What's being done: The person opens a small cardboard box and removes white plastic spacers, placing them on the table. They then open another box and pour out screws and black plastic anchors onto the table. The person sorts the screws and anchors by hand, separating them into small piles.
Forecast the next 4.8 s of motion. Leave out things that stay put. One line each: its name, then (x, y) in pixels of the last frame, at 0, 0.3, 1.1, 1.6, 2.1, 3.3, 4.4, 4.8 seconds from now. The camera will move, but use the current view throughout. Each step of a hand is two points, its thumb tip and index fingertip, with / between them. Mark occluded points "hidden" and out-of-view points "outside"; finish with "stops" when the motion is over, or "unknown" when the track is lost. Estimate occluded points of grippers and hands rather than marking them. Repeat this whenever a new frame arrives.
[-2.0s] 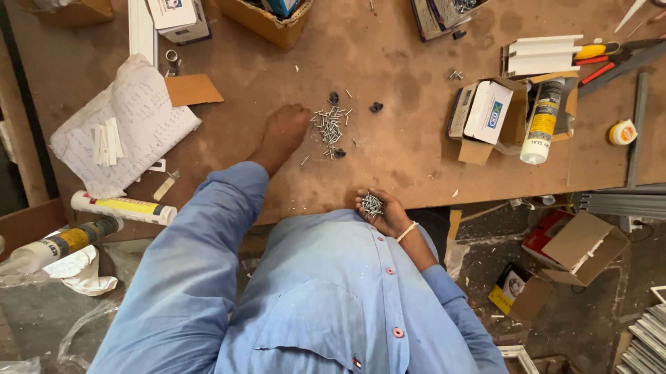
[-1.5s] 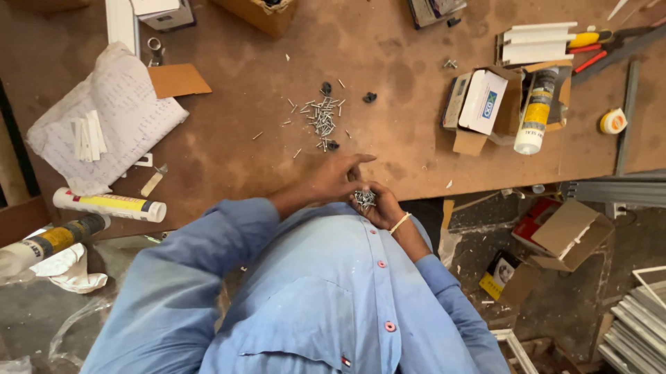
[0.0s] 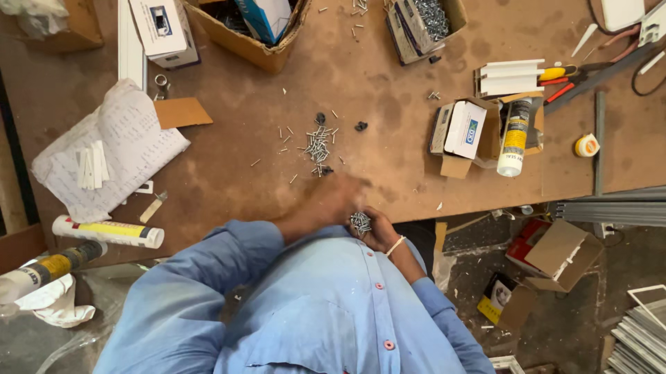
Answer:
handful of silver screws: (360, 221) (359, 220) (354, 219) (346, 216) (349, 220) (352, 223) (352, 216) (349, 216)
left hand: (355, 206)/(364, 186) (291, 140)/(295, 123) (284, 137)/(282, 128) (291, 150)/(284, 136) (345, 216)/(348, 208) (356, 226)/(368, 215) (310, 128)/(307, 128) (304, 136)/(298, 128)
right hand: (360, 201)/(353, 205) (359, 203)/(349, 209) (353, 201)/(343, 206) (343, 195)/(332, 202) (344, 197)/(334, 203) (348, 212)/(341, 207) (344, 195)/(337, 207) (343, 194)/(333, 205)

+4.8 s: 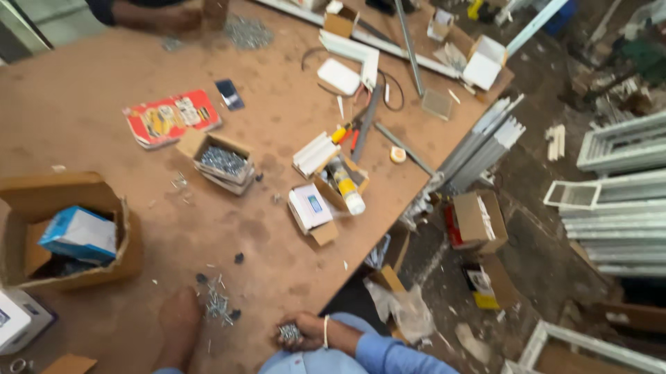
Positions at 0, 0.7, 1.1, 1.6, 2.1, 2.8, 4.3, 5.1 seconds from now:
handful of silver screws: (289, 333) (288, 332) (283, 336) (288, 342) (301, 339) (309, 327) stops
left hand: (205, 300)/(195, 297) (200, 301)/(191, 299) (265, 324)/(263, 316) (280, 334)/(286, 329) (243, 280)/(247, 271) (192, 277)/(197, 266) (202, 289)/(201, 278) (267, 318)/(263, 307)
right hand: (271, 319)/(269, 336) (270, 321)/(268, 335) (269, 321)/(263, 332) (269, 319)/(261, 329) (291, 321)/(291, 333) (299, 319)/(305, 328) (295, 319)/(299, 328) (292, 312)/(290, 322)

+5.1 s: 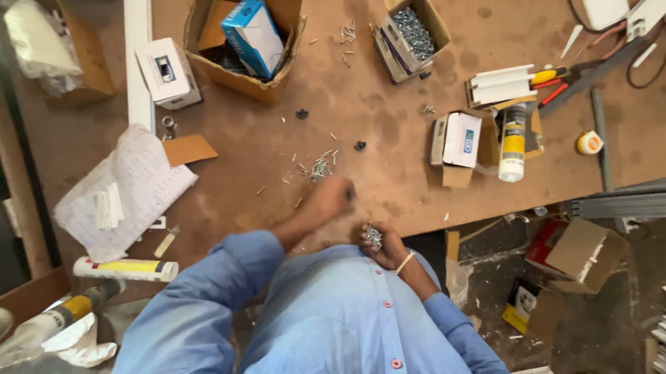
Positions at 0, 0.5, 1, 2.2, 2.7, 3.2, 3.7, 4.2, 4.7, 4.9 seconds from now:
handful of silver screws: (371, 238) (382, 243) (379, 241) (379, 240) (477, 251) (479, 281) (482, 216) (472, 193) (429, 171) (429, 171)
small white cardboard box with blue logo: (458, 141) (458, 141) (458, 141) (458, 141) (458, 141) (449, 165) (433, 186) (436, 184) (435, 170) (435, 170)
left hand: (347, 209)/(348, 198) (358, 197)/(362, 193) (321, 149)/(321, 148) (338, 195)/(334, 193) (415, 161)/(438, 152) (463, 147)/(462, 146) (422, 161)/(433, 156) (416, 153)/(431, 145) (335, 150)/(344, 131) (286, 170)/(286, 161)
right hand: (368, 218)/(362, 225) (362, 221)/(358, 231) (361, 229)/(360, 239) (367, 219)/(358, 225) (433, 224)/(428, 229) (440, 263)/(435, 265) (449, 213)/(433, 204) (457, 208)/(440, 199) (460, 191)/(445, 183) (433, 216)/(417, 216)

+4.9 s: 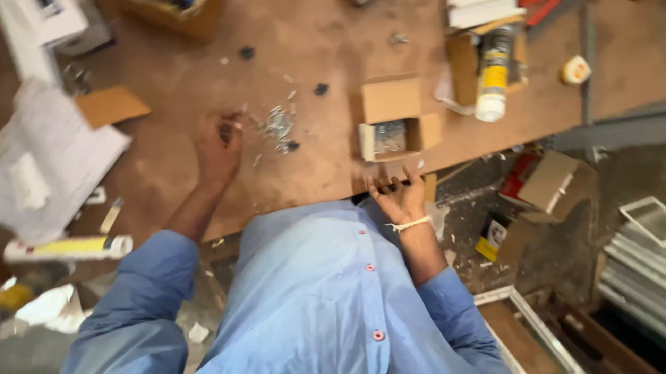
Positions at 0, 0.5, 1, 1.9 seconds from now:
black plastic anchor: (292, 145) (295, 141) (251, 146) (208, 120)
left hand: (239, 123)/(238, 112) (291, 147)/(294, 133) (268, 144)/(261, 140) (288, 156)/(287, 154)
right hand: (408, 163)/(391, 163) (357, 137)/(353, 133) (311, 144)/(316, 142) (325, 154)/(330, 149)

